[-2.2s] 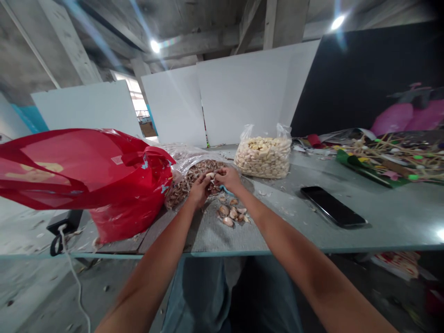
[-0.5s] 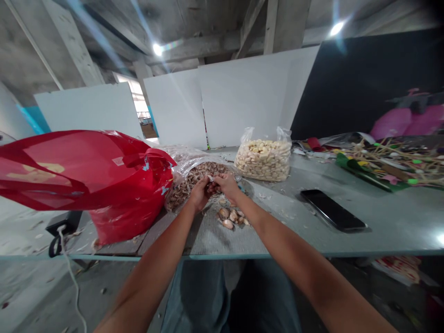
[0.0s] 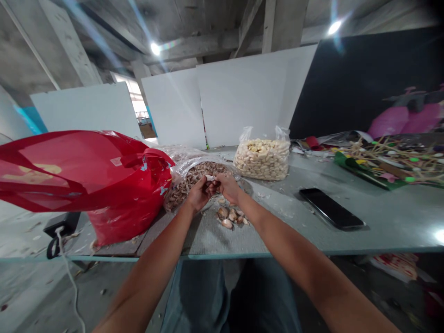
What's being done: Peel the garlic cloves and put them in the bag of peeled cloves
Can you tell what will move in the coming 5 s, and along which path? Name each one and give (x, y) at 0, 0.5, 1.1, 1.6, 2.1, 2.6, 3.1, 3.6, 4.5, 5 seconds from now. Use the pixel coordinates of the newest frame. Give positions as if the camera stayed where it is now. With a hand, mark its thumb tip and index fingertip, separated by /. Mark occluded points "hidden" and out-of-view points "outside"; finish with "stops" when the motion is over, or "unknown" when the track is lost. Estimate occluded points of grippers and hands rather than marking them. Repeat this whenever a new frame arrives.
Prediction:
pale garlic clove: (210, 179) (200, 176) (203, 178) (208, 178) (208, 180) (208, 181) (210, 178) stops
left hand: (207, 174)/(211, 182) (198, 173)/(201, 173) (204, 177)/(203, 175) (213, 182)/(207, 174) (212, 183)/(209, 176) (210, 183)/(210, 176) (213, 182)/(211, 175) (210, 178)/(209, 174) (213, 179)/(213, 178) (215, 181)/(213, 177)
right hand: (212, 178)/(215, 181) (216, 174)/(217, 176) (212, 176)/(211, 176) (211, 179)/(210, 175) (210, 181)/(210, 178) (211, 180)/(210, 182) (215, 175)/(214, 177) (215, 175)/(215, 177) (213, 177)/(209, 174) (214, 178)/(208, 174)

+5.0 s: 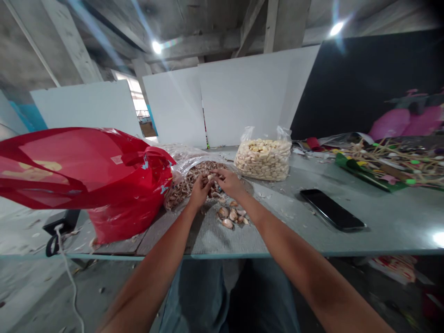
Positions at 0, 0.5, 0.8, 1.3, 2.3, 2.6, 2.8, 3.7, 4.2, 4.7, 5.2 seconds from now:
right hand: (215, 178)/(209, 173) (215, 176)/(212, 176) (217, 178)/(215, 180) (216, 178)/(213, 177) (217, 180)/(213, 178) (217, 180)/(214, 180) (218, 177)/(216, 177) (218, 178)/(216, 180) (217, 180)/(214, 180) (220, 177)/(217, 177) (217, 177)/(214, 177)

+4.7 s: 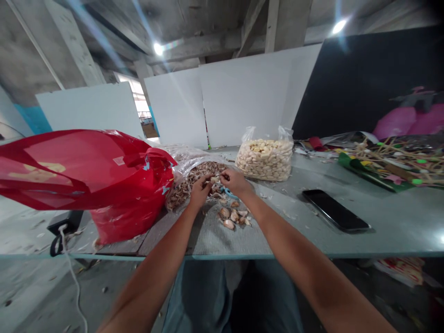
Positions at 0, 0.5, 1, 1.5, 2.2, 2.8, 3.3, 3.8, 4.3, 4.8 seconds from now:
pale garlic clove: (213, 179) (212, 179) (213, 179) (210, 179) (211, 181) (213, 180) (214, 177) (223, 184) (267, 128) hidden
left hand: (214, 181)/(214, 176) (213, 180)/(214, 174) (214, 179)/(214, 175) (214, 179)/(211, 177) (217, 182)/(213, 180) (216, 182)/(213, 176) (215, 183)/(211, 175) (211, 178)/(212, 182) (210, 179)/(211, 187) (204, 177)/(201, 190)
right hand: (221, 178)/(218, 178) (218, 177)/(215, 177) (218, 178)/(215, 177) (216, 179)/(213, 178) (224, 175)/(220, 173) (216, 179)/(212, 176) (215, 175)/(214, 178) (217, 178)/(216, 182) (274, 109)/(277, 109) (237, 162)/(236, 168)

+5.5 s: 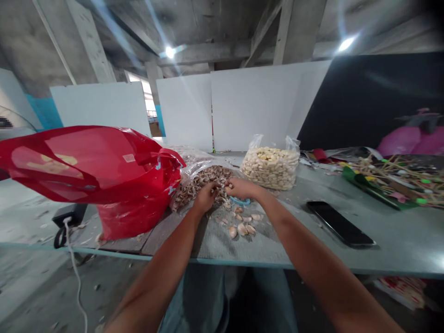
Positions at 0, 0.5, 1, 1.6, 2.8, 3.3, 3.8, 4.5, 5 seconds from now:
brownish garlic clove: (239, 210) (231, 209) (225, 198) (221, 187) (215, 186) (217, 185) stops
left hand: (219, 190)/(222, 188) (208, 187)/(211, 185) (214, 193)/(221, 188) (226, 188)/(224, 185) (219, 184)/(216, 184) (221, 183)/(218, 183) stops
right hand: (228, 193)/(225, 192) (231, 214)/(227, 214) (230, 207)/(225, 203) (222, 189)/(222, 188) (223, 188)/(223, 189) (224, 184)/(220, 184) (224, 189)/(220, 189) stops

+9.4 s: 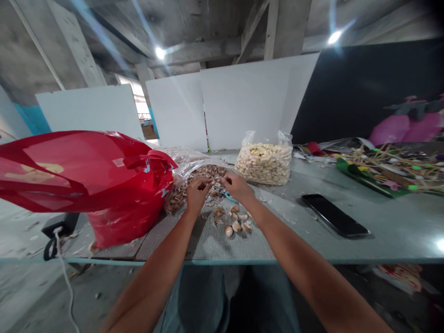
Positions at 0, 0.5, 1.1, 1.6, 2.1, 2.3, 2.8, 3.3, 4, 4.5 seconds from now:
brownish garlic clove: (211, 184) (207, 183) (199, 179) (198, 179) (196, 181) (196, 181) (197, 179) (199, 178) (200, 178) (198, 181)
blue-handled scissors: (227, 194) (229, 194) (224, 181) (220, 185) stops
left hand: (213, 184)/(213, 182) (211, 181)/(210, 176) (201, 177)/(200, 175) (201, 178)/(198, 177) stops
right hand: (222, 179)/(221, 183) (230, 195)/(230, 189) (222, 190)/(224, 174) (223, 188)/(218, 179) stops

